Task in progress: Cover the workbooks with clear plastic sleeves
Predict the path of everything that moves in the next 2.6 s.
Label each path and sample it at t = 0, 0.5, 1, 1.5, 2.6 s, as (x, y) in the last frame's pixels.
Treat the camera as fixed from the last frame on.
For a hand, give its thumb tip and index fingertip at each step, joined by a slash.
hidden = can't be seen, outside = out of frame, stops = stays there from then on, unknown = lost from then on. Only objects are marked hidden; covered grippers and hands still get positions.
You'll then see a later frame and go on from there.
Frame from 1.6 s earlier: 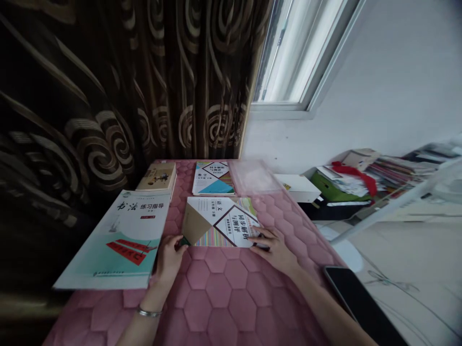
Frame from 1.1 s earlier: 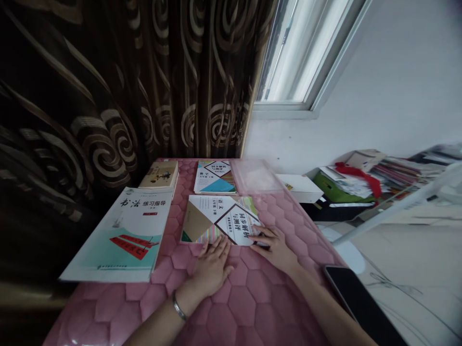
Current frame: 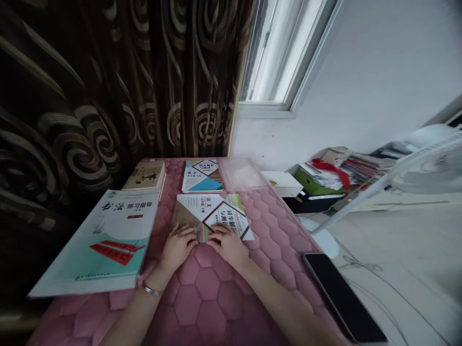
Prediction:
left hand: (193, 241)/(198, 240) (174, 240)/(181, 230) (172, 241)/(177, 220) (169, 241)/(172, 217) (177, 241)/(179, 229)
right hand: (209, 241)/(207, 238) (247, 239)/(242, 235) (250, 237)/(242, 234) (255, 236)/(244, 228) (237, 237)/(237, 228)

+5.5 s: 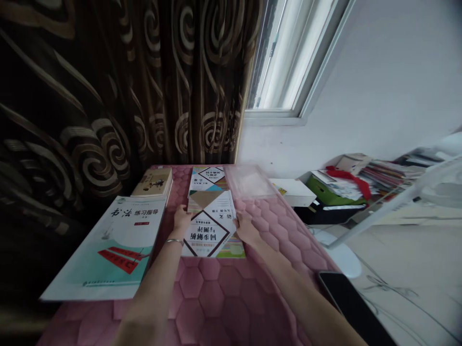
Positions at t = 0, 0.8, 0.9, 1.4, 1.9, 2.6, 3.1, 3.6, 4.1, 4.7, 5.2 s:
white and brown Chinese workbook: (212, 221) (213, 223) (213, 223) (212, 223) (212, 222) (212, 222) (212, 222) (212, 222) (213, 222) (213, 223) (220, 250)
left hand: (191, 213)/(187, 206) (183, 236)/(189, 230) (182, 238)/(188, 233) (202, 264)/(205, 254) (198, 259)/(202, 251) (180, 257)/(189, 241) (209, 259)/(208, 241) (189, 257)/(194, 245) (180, 258)/(189, 245) (188, 236)/(187, 234) (186, 230)/(192, 229)
right hand: (234, 219)/(232, 213) (236, 222)/(233, 216) (236, 222)/(233, 216) (215, 262)/(214, 250) (222, 258)/(221, 252) (249, 257)/(240, 251) (215, 259)/(217, 246) (237, 256)/(234, 248) (247, 256)/(240, 249) (231, 217)/(229, 216) (265, 237)/(265, 243)

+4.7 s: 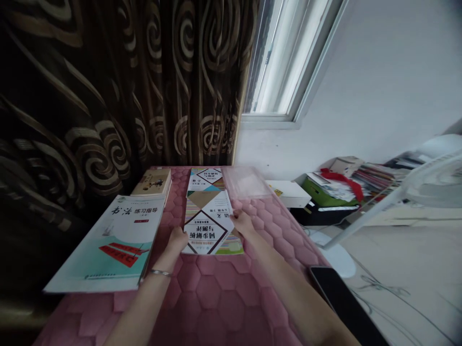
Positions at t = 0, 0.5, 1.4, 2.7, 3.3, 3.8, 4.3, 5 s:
white and brown Chinese workbook: (211, 221) (218, 247) (215, 226) stops
left hand: (186, 233)/(186, 232) (185, 228)/(191, 227) (190, 224)/(194, 218) (195, 250)/(197, 251) (172, 249)/(179, 251) (202, 253)/(204, 252) (194, 250)/(198, 252) (167, 252)/(182, 250)
right hand: (228, 215)/(227, 215) (260, 234)/(261, 240) (245, 223)/(242, 218) (217, 250)/(216, 252) (251, 250)/(249, 252) (220, 252)/(220, 251) (219, 248)/(219, 252) (254, 249)/(245, 250)

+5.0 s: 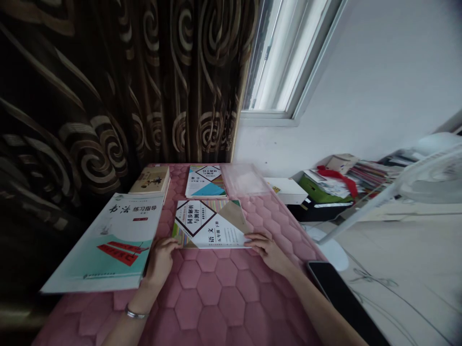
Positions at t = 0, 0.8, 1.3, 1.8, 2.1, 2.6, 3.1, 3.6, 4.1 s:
white and brown Chinese workbook: (211, 223) (210, 223) (214, 234) (215, 243) (215, 242) (213, 238) (214, 237) (215, 220) (214, 213)
left hand: (166, 250)/(181, 248) (220, 254)/(228, 245) (213, 259)/(217, 261) (181, 235)/(188, 234) (184, 236)/(183, 227) (207, 246)/(210, 232) (192, 229)/(191, 227) (193, 211)/(191, 214) (192, 203)/(190, 204)
right hand: (253, 245)/(244, 247) (223, 208)/(221, 205) (230, 214)/(232, 213) unknown

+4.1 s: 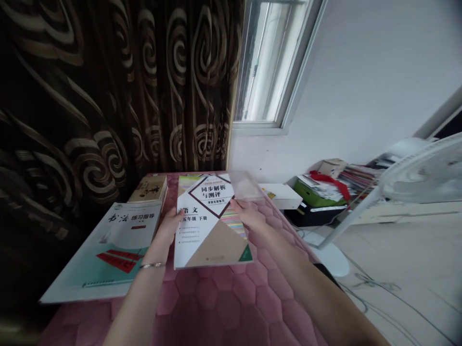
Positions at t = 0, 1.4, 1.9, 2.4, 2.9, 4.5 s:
white and brown Chinese workbook: (210, 218) (212, 247) (187, 221) (124, 241) (122, 249) (122, 251)
left hand: (189, 209)/(187, 210) (189, 235)/(188, 236) (161, 209)/(159, 211) (101, 231)/(97, 231) (96, 239)/(97, 235) (98, 238)/(104, 240)
right hand: (229, 200)/(228, 207) (234, 230)/(232, 238) (215, 202)/(212, 210) (157, 219)/(157, 228) (154, 228)/(154, 233) (153, 237)/(149, 244)

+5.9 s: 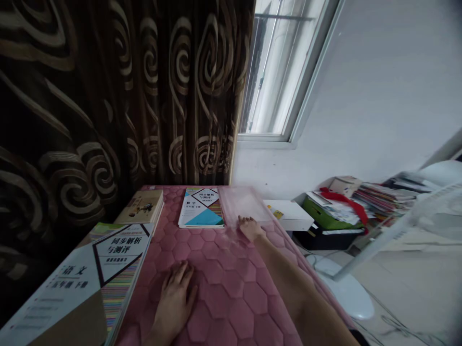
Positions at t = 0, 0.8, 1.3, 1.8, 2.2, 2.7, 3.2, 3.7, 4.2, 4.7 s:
clear plastic book sleeve: (245, 205) (243, 209) (230, 305) (239, 306) (229, 305) (210, 296) (225, 296) (225, 298) (224, 295) (217, 296)
left hand: (191, 287)/(195, 271) (191, 286)/(193, 270) (184, 280)/(190, 269) (211, 312)/(219, 310) (200, 288)/(205, 294) (156, 284)/(162, 273) (151, 282)/(152, 264) (190, 295)/(198, 273) (219, 319)/(217, 285) (201, 316)/(204, 284)
right hand: (244, 225)/(238, 218) (245, 220)/(239, 216) outside unknown

